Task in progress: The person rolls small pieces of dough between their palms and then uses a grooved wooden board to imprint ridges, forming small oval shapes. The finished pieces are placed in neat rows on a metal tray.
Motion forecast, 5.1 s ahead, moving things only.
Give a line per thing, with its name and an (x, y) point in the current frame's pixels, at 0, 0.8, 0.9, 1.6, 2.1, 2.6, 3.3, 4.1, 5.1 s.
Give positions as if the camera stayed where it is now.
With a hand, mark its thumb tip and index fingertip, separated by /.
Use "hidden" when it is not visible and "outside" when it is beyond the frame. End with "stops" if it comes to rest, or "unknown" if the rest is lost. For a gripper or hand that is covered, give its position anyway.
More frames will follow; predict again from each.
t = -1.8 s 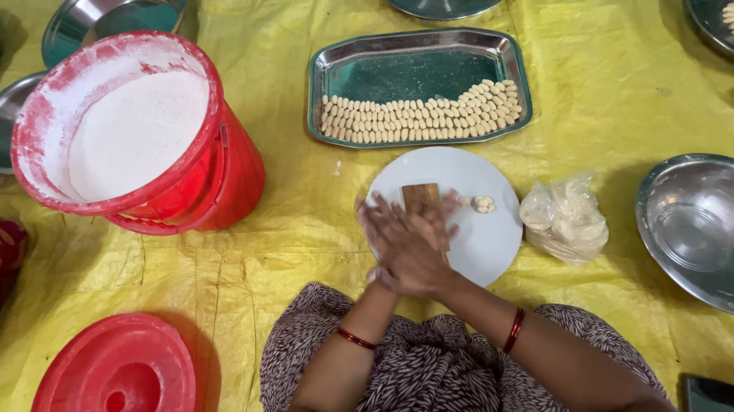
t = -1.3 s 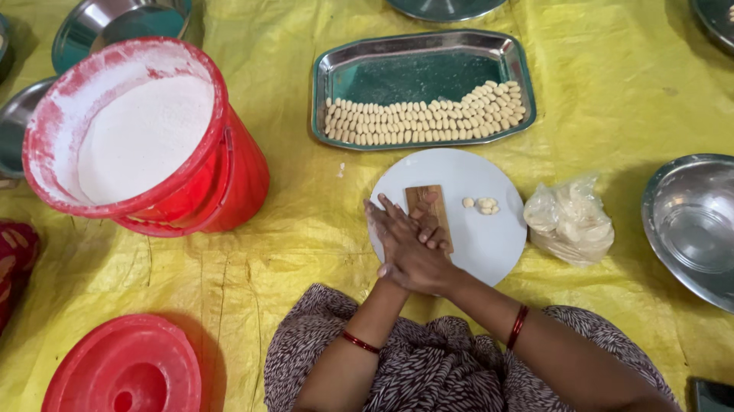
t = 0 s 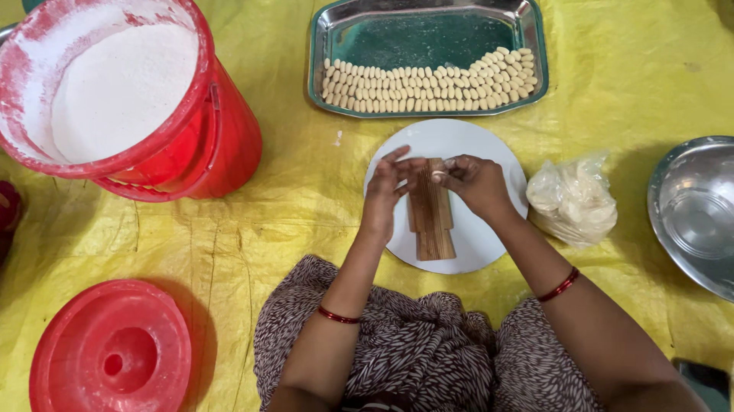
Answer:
small oval dough piece: (438, 174) (425, 187) (424, 185) (420, 175) (411, 85) (335, 57) (334, 59) (326, 64) (331, 61)
left hand: (384, 161)/(408, 149) (429, 221)/(423, 149) (431, 221)/(421, 144) (433, 224)/(423, 145) (436, 216)/(428, 148) (442, 218)/(437, 168) (441, 217)/(437, 166) (439, 209)/(438, 166) (437, 210)/(436, 163)
right hand: (434, 177)/(439, 172) (429, 201)/(430, 173) (430, 198)/(440, 159) (441, 197)/(439, 180) (431, 101)/(430, 99) (343, 52)/(345, 50) (343, 57)/(346, 53) (341, 66)/(340, 57) (345, 63)/(344, 56)

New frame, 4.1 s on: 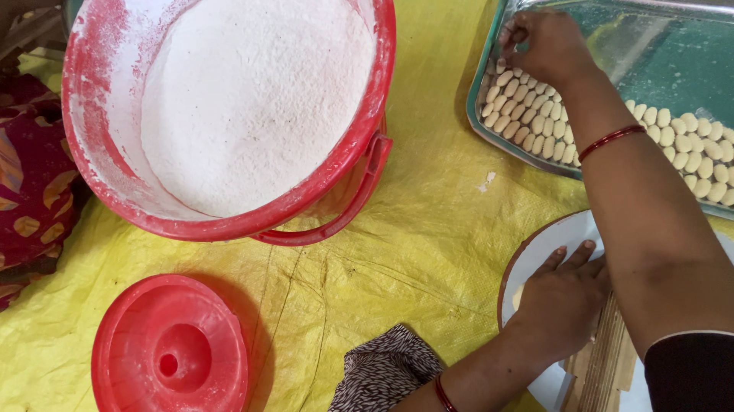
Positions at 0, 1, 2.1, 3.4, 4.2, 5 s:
left hand: (591, 314)/(614, 257) (588, 316)/(616, 256) (593, 258)/(608, 214) (594, 259)/(665, 253) (586, 268)/(662, 255) (547, 233)/(626, 254)
right hand: (505, 58)/(509, 44) (512, 53)/(514, 42) (698, 330)/(709, 302) (507, 333)/(545, 254) (509, 340)/(555, 267) (689, 341)/(611, 238)

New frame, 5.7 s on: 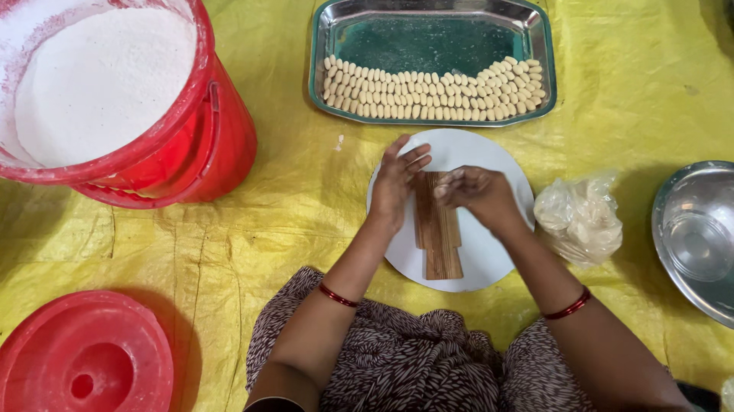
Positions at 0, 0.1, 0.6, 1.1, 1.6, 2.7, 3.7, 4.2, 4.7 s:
small oval dough piece: (442, 189) (452, 186) (447, 182) (442, 179) (437, 176) (468, 68) stops
left hand: (399, 147)/(413, 135) (439, 175)/(426, 147) (429, 222)/(424, 155) (429, 225)/(427, 152) (427, 229)/(422, 151) (430, 224)/(423, 155) (433, 211)/(423, 145) (443, 180)/(440, 147) (444, 181)/(447, 158)
right hand: (440, 193)/(440, 184) (449, 191)/(454, 181) (438, 203)/(439, 193) (436, 195)/(440, 166) (442, 167)/(446, 161) (464, 80)/(492, 69) (505, 208)/(510, 195) (499, 194)/(502, 187) (505, 196)/(503, 180)

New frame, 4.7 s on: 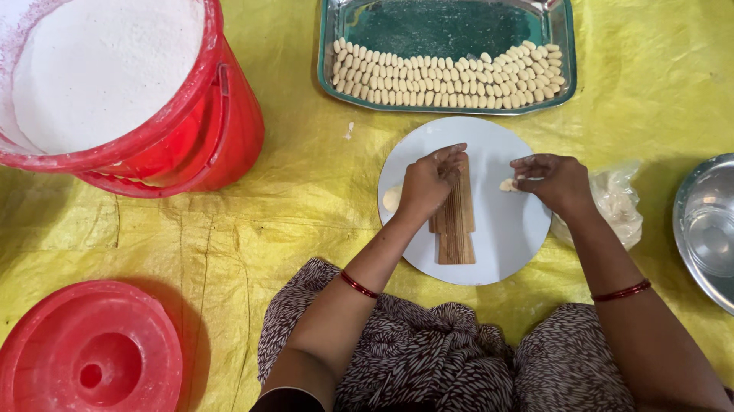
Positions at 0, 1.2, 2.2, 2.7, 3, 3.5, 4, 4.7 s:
small oval dough piece: (507, 185) (505, 181) (469, 179) hidden hidden hidden hidden (439, 202)
left hand: (457, 171)/(461, 148) (452, 163)/(458, 145) (464, 172)/(470, 168) (464, 174)/(487, 148) (425, 158)/(471, 140) (454, 166)/(485, 159) (399, 138)/(459, 117) (414, 147)/(463, 151)
right hand: (518, 187)/(517, 170) (506, 196)/(508, 176) (497, 187)/(495, 178) (494, 169)/(496, 131) (411, 209)/(410, 147) (397, 218)/(413, 143) (404, 210)/(408, 140) (438, 188)/(411, 133)

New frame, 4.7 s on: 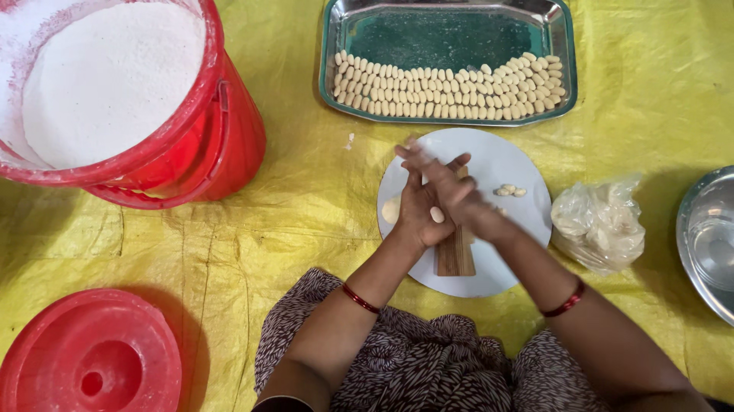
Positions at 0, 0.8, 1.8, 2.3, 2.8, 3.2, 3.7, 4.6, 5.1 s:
small oval dough piece: (437, 214) (460, 194) (450, 180) (466, 122) (480, 89) (490, 65) stops
left hand: (414, 157)/(463, 162) (445, 175)/(430, 146) (443, 233)/(437, 153) (443, 239)/(436, 157) (447, 237)/(442, 160) (448, 236)/(443, 160) (448, 228)/(444, 159) (457, 174)/(462, 162) (443, 159)/(463, 159)
right hand: (435, 201)/(410, 145) (459, 197)/(464, 186) (453, 170)/(455, 166) (473, 135)/(472, 126) (490, 62)/(496, 60) (496, 60)/(496, 59) (522, 211)/(517, 184) (503, 216)/(517, 205) (500, 199)/(503, 186)

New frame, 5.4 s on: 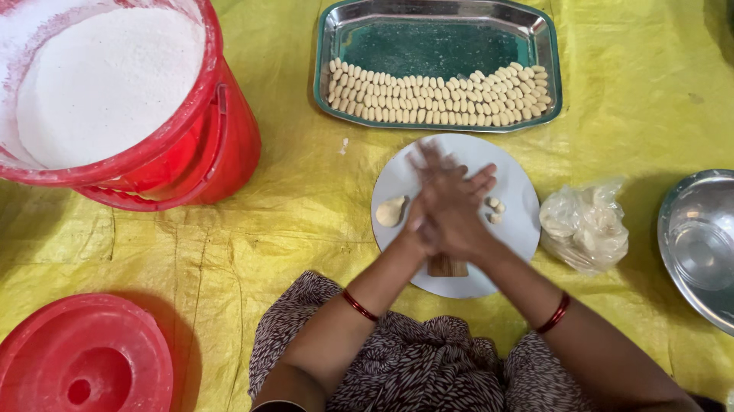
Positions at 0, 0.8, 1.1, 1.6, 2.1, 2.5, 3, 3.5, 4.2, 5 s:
small oval dough piece: hidden hidden hidden hidden (426, 218) (447, 198) (444, 204) (445, 191) (467, 134) (488, 77)
left hand: (415, 165)/(464, 153) (415, 178)/(459, 166) (417, 174)/(476, 168) (428, 182)/(454, 203) (399, 159)/(460, 157) (410, 150)/(430, 143) (429, 227)/(440, 162) (427, 225)/(439, 157) (423, 219)/(429, 170) (429, 230)/(433, 175)
right hand: (408, 217)/(411, 165) (384, 219)/(387, 185) (387, 219)/(389, 190) (380, 235)/(378, 211) (433, 225)/(431, 207) (446, 207)/(447, 193) (444, 210)/(452, 179) (446, 178)/(451, 161) (477, 117)/(480, 112) (482, 73)/(499, 70)

